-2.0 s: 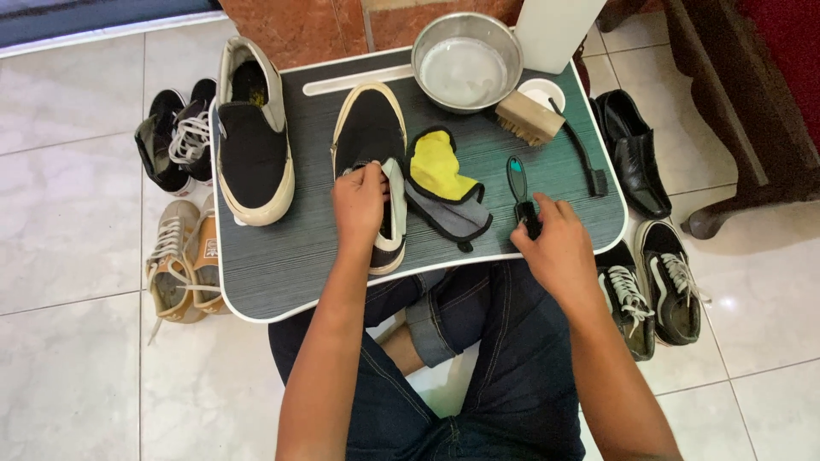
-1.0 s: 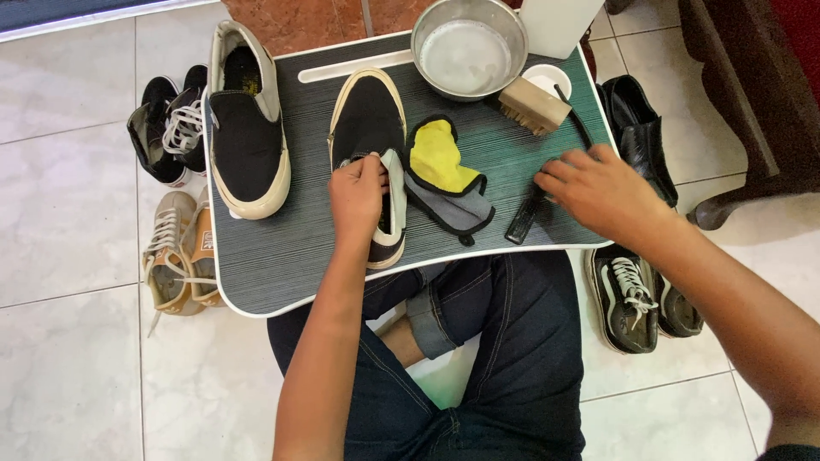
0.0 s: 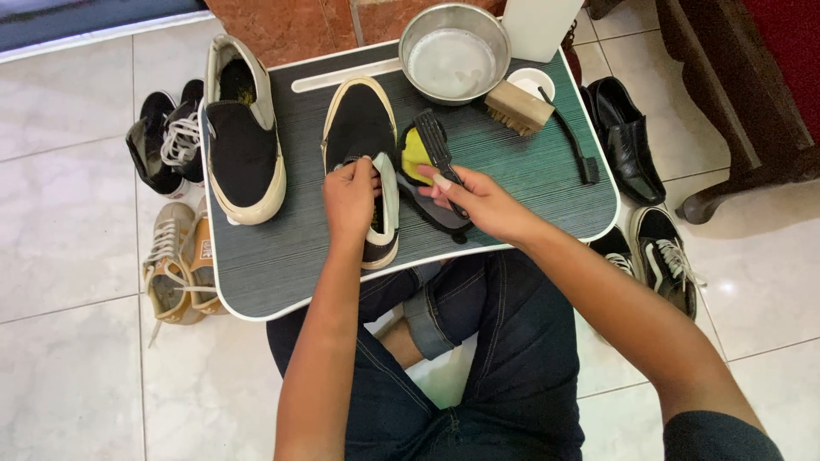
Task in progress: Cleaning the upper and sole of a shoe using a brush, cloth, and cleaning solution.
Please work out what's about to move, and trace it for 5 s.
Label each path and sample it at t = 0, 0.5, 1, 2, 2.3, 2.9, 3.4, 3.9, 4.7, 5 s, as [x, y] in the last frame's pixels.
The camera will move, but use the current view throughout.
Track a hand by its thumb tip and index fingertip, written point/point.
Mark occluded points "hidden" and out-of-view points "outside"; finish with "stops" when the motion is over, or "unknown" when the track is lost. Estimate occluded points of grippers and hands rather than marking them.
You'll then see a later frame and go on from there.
black and white slip-on shoe: [361, 168] [361, 170] [361, 169] [364, 167] [365, 169] [364, 179] [340, 175] [359, 180] [346, 236] [349, 235]
dark green scrubbing brush: [442, 161] [546, 152] [515, 31] [475, 49] [479, 45] [493, 43] [493, 60] [495, 46] [487, 60] [495, 46]
gray and yellow cloth: [432, 179] [500, 171] [507, 172] stops
left hand: [368, 163]/[382, 171] [370, 164]/[383, 172] [367, 165]/[382, 177] [371, 164]/[386, 174] [374, 163]/[388, 176] [378, 261]/[368, 245] [389, 243]/[374, 217] [411, 234]/[413, 222] [404, 189]/[387, 166] [394, 192]/[398, 161]
right hand: [444, 177]/[439, 195] [537, 168]/[531, 184] [520, 57]/[531, 43] [480, 57]/[491, 46] [485, 59]/[496, 47] [499, 62]/[509, 48] [498, 71]/[507, 59] [502, 62]/[510, 51] [494, 72]/[502, 61] [502, 64]/[510, 49]

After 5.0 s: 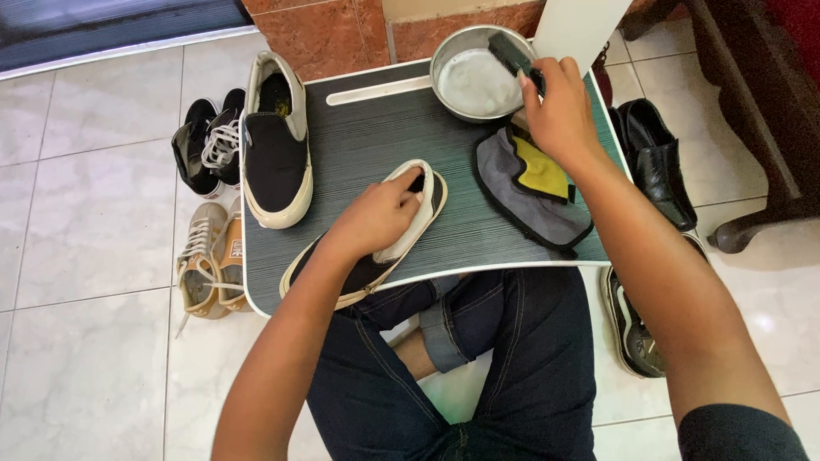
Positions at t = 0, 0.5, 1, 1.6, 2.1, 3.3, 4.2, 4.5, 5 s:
dark green scrubbing brush: [520, 64] [512, 80] [528, 111] [428, 227] [412, 209] [414, 231] [405, 212] [402, 215] [405, 242]
left hand: [413, 202]/[419, 171] [384, 229]/[373, 234] [393, 211]/[386, 223] [392, 212]/[404, 220] [388, 207]/[392, 194] [385, 190]/[387, 192] [385, 184]/[387, 183] stops
right hand: [526, 82]/[535, 67] [532, 81]/[520, 108] [543, 112]/[525, 113] [432, 248]/[434, 212] [407, 233]/[421, 191] [415, 257]/[417, 211] [405, 243]/[410, 195] [401, 242]/[407, 197] [406, 268]/[408, 226]

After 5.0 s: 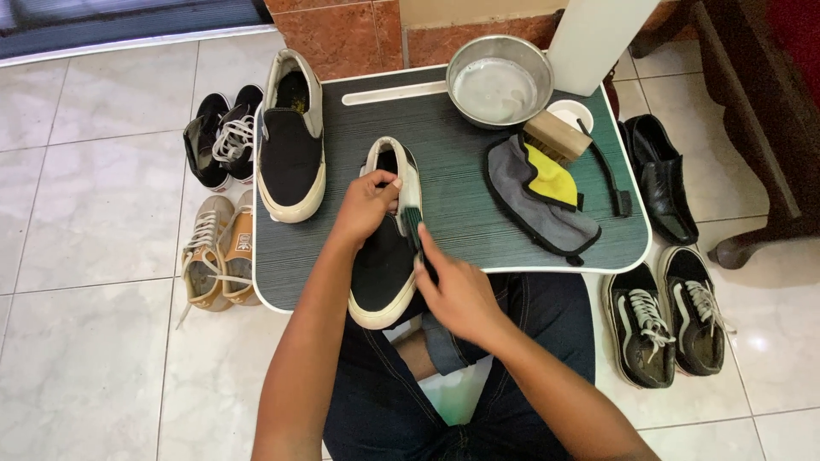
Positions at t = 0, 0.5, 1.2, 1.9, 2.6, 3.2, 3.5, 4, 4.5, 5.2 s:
dark green scrubbing brush: [420, 243] [419, 249] [416, 260] [415, 247] [428, 209] [458, 214] [503, 83] [501, 93] [513, 89] [428, 214]
left hand: [400, 181]/[403, 183] [400, 182]/[403, 183] [369, 157]/[403, 179] [361, 152]/[410, 178] [375, 159]/[411, 180] [408, 186]/[410, 177] stops
right hand: [421, 269]/[423, 228] [426, 276]/[421, 233] [420, 288]/[416, 243] [420, 275]/[417, 228] [428, 231]/[432, 191] [464, 244]/[457, 205] [502, 103]/[509, 73] [501, 106]/[504, 85] [513, 106]/[517, 84] [431, 243]/[431, 203]

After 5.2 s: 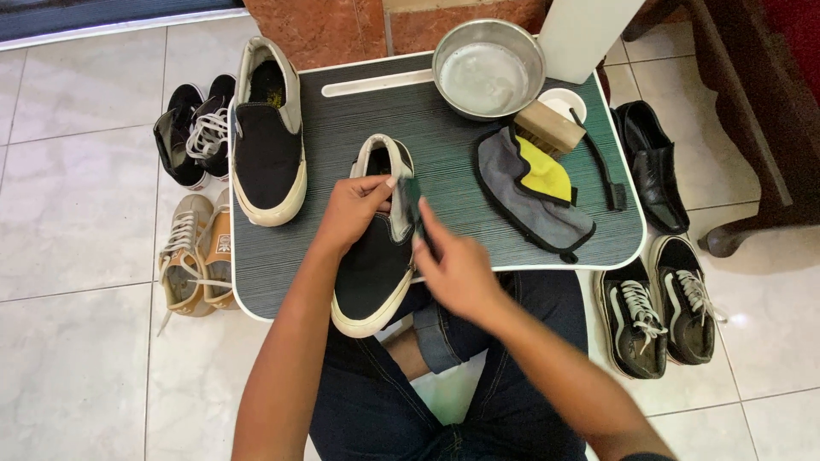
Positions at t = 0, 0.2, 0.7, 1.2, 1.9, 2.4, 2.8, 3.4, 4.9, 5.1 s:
dark green scrubbing brush: [416, 216] [418, 239] [419, 250] [416, 226] [409, 266] [415, 235] [411, 182] [408, 175] [409, 258] [410, 190]
right hand: [420, 247]/[419, 204] [417, 266]/[419, 224] [421, 279]/[421, 234] [416, 252]/[419, 210] [411, 300]/[411, 252] [414, 260]/[418, 220] [408, 213]/[416, 174] [405, 203]/[411, 163] [413, 289]/[413, 244] [405, 218]/[415, 179]

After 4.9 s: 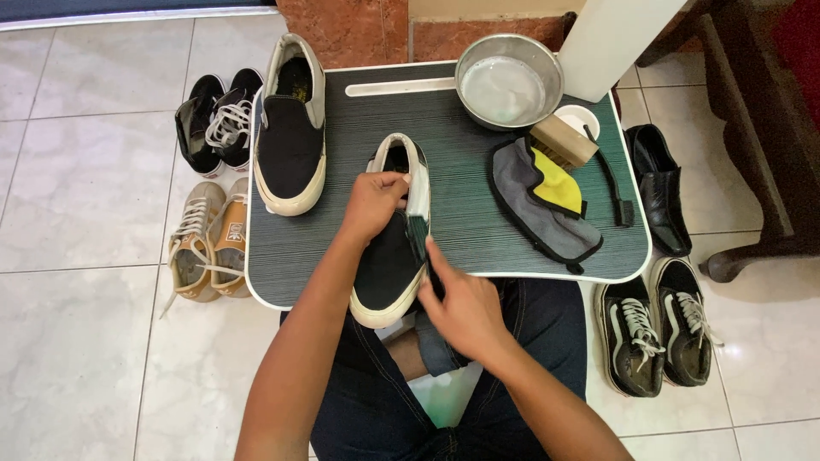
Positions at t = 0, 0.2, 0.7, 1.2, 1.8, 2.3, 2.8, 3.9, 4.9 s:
dark green scrubbing brush: [425, 254] [430, 189] [425, 229] [426, 254] [424, 251] [426, 250] [435, 208] [433, 174] [428, 221]
right hand: [427, 284]/[429, 240] [424, 215]/[436, 179] [422, 253]/[430, 213] [423, 285]/[428, 241] [424, 285]/[427, 239] [425, 285]/[428, 239] [429, 233]/[439, 199] [427, 199]/[438, 164] [426, 249]/[434, 208]

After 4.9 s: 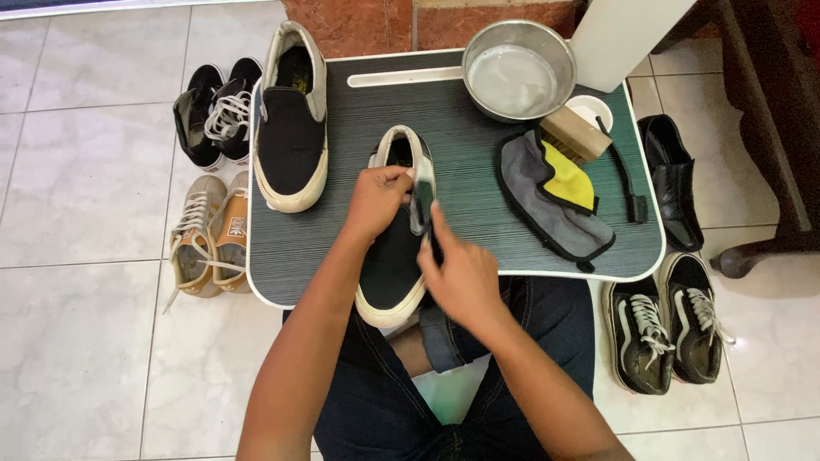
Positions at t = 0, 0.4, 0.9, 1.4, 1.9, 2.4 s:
dark green scrubbing brush: [429, 219] [430, 247] [436, 187] [436, 173] [432, 219] [428, 256]
right hand: [427, 248]/[436, 205] [430, 278]/[433, 233] [428, 215]/[440, 177] [432, 198]/[441, 163] [430, 246]/[437, 206] [431, 292]/[431, 244]

